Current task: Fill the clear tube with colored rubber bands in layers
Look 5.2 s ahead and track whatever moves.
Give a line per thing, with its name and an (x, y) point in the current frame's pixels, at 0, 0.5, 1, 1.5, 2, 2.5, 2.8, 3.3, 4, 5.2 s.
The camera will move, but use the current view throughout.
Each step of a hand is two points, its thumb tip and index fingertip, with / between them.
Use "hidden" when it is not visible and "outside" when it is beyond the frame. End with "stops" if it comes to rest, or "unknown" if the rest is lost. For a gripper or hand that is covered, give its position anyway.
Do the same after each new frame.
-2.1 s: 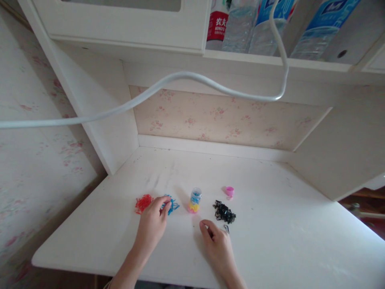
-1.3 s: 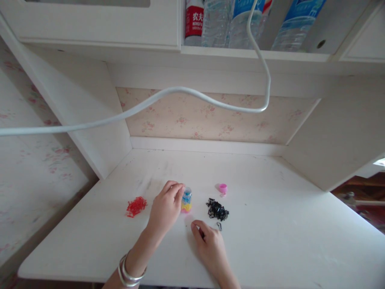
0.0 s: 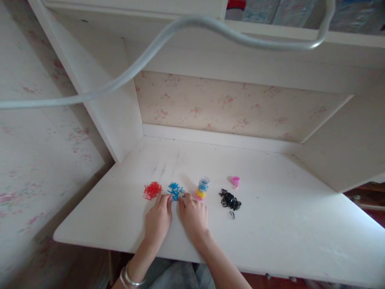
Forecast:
blue rubber band: hidden (182, 198) (207, 179) hidden hidden hidden hidden hidden hidden hidden
blue rubber band: hidden hidden (171, 204) (171, 202) (202, 182) hidden hidden hidden hidden hidden
left hand: (170, 199)/(171, 198) (170, 199)/(172, 198) (168, 198)/(170, 197) (169, 197)/(171, 197) (199, 178)/(201, 179) (201, 175)/(204, 175) (183, 186)/(184, 186) (171, 205)/(172, 202) (167, 205)/(169, 205) (167, 204)/(170, 204)
right hand: (184, 199)/(185, 200) (188, 202)/(185, 203) (214, 180)/(211, 179) (217, 181)/(214, 181) (208, 215)/(203, 217) (209, 216)/(203, 217) (208, 217)/(203, 217) (187, 210)/(183, 207) (187, 200)/(184, 198) (212, 178)/(210, 180)

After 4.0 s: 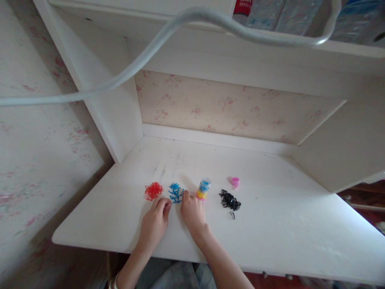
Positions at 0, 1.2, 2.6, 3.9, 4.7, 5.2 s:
blue rubber band: hidden hidden hidden (200, 191) (207, 179) (207, 180)
left hand: (169, 205)/(171, 205) (169, 205)/(171, 204) (192, 180)/(194, 178) (168, 201)/(170, 199) stops
right hand: (188, 200)/(185, 198) (213, 179)/(211, 180) (210, 213)/(204, 214) (206, 196)/(202, 194) (215, 180)/(211, 178) (214, 181)/(212, 181)

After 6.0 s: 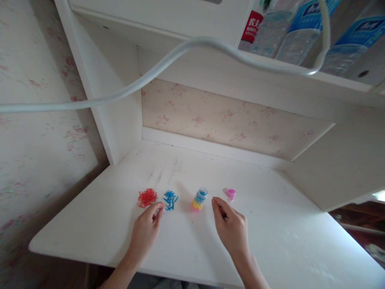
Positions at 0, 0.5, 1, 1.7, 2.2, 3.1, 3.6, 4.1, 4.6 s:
blue rubber band: (167, 209) (170, 203) (195, 195) hidden hidden hidden hidden hidden hidden
blue rubber band: hidden hidden hidden hidden hidden (180, 205) (210, 193) hidden hidden
blue rubber band: hidden hidden hidden hidden (163, 212) (163, 212) (163, 212) (163, 209) (194, 201)
left hand: (163, 209)/(164, 207) (168, 207)/(168, 203) (199, 199)/(194, 194) (187, 194)/(187, 191) (160, 214)/(162, 209) (160, 214)/(160, 214) (159, 211)/(158, 213) (160, 211)/(158, 213) (190, 199)/(189, 199)
right hand: (215, 204)/(212, 202) (203, 230)/(197, 231) (204, 231)/(197, 234) (204, 232)/(197, 235) (198, 233)/(192, 238) (185, 210)/(181, 211) (216, 197)/(211, 197) (216, 196)/(211, 195) (206, 223)/(200, 226)

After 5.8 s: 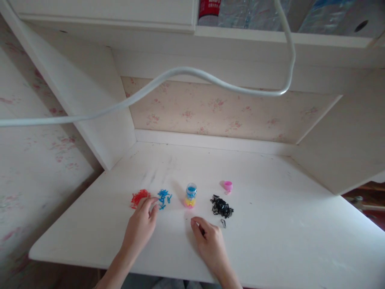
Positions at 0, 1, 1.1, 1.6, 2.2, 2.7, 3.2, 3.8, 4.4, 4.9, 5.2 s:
blue rubber band: hidden (159, 207) (158, 206) (193, 190) hidden hidden hidden hidden hidden hidden hidden
blue rubber band: hidden (152, 208) (153, 209) (153, 208) (157, 204) (185, 189) hidden hidden hidden hidden hidden
blue rubber band: hidden hidden hidden hidden hidden hidden hidden hidden (171, 205) (195, 184) (189, 185)
left hand: (157, 205)/(158, 201) (150, 208)/(151, 208) (149, 208)/(151, 208) (149, 208)/(152, 207) (153, 209)/(154, 207) (180, 188)/(183, 188) (176, 183)/(179, 183) (156, 207)/(157, 207) (158, 205)/(161, 208) (161, 216)/(164, 217) (161, 216)/(164, 217)
right hand: (195, 222)/(190, 224) (164, 211)/(163, 214) (164, 210)/(163, 213) (196, 191)/(195, 194) (199, 197)/(198, 198) (194, 223)/(190, 227) (196, 223)/(191, 228) (170, 209)/(173, 202) (177, 209)/(175, 210) (198, 184)/(198, 185) (195, 184)/(193, 190)

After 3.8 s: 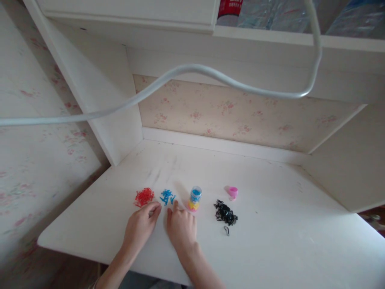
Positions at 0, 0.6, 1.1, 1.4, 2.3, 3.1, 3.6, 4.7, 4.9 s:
blue rubber band: hidden (175, 207) (202, 188) (195, 188) (194, 190) hidden hidden hidden hidden
blue rubber band: hidden hidden (168, 212) (168, 212) (167, 213) (183, 198) (199, 193) hidden hidden
left hand: (160, 207)/(161, 207) (162, 205)/(164, 208) (164, 217)/(168, 218) (165, 217)/(167, 218) (162, 218)/(165, 217) (179, 202)/(181, 203) (194, 191)/(194, 191) (157, 218)/(158, 213) (155, 217)/(157, 213)
right hand: (173, 210)/(176, 203) (181, 211)/(179, 212) (205, 188)/(204, 189) (201, 188)/(199, 193) (201, 188)/(204, 200) (200, 244)/(197, 249) (203, 245)/(199, 252) (170, 216)/(170, 212) (166, 207)/(166, 208)

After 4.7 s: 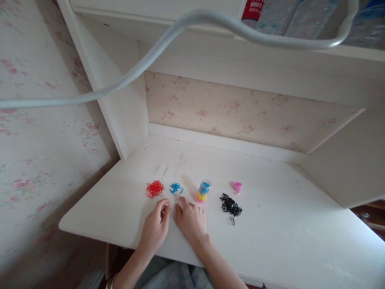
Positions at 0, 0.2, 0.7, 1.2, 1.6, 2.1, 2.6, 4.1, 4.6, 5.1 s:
blue rubber band: hidden hidden (183, 198) (209, 183) hidden hidden hidden hidden hidden hidden
blue rubber band: hidden hidden hidden hidden hidden (178, 198) (208, 204) (210, 179) hidden hidden
left hand: (170, 207)/(170, 203) (168, 206)/(169, 203) (171, 206)/(171, 198) (173, 205)/(173, 197) (173, 205)/(174, 197) (178, 204)/(180, 201) (207, 183)/(206, 181) (178, 203)/(183, 195) (177, 204)/(184, 195) (178, 202)/(182, 198)
right hand: (181, 206)/(180, 202) (177, 198)/(176, 199) (189, 199)/(186, 201) (214, 184)/(211, 186) (216, 187)/(211, 187) (213, 211)/(208, 214) (213, 215)/(206, 216) (214, 183)/(211, 183) (218, 189)/(214, 187) (211, 217)/(205, 216)

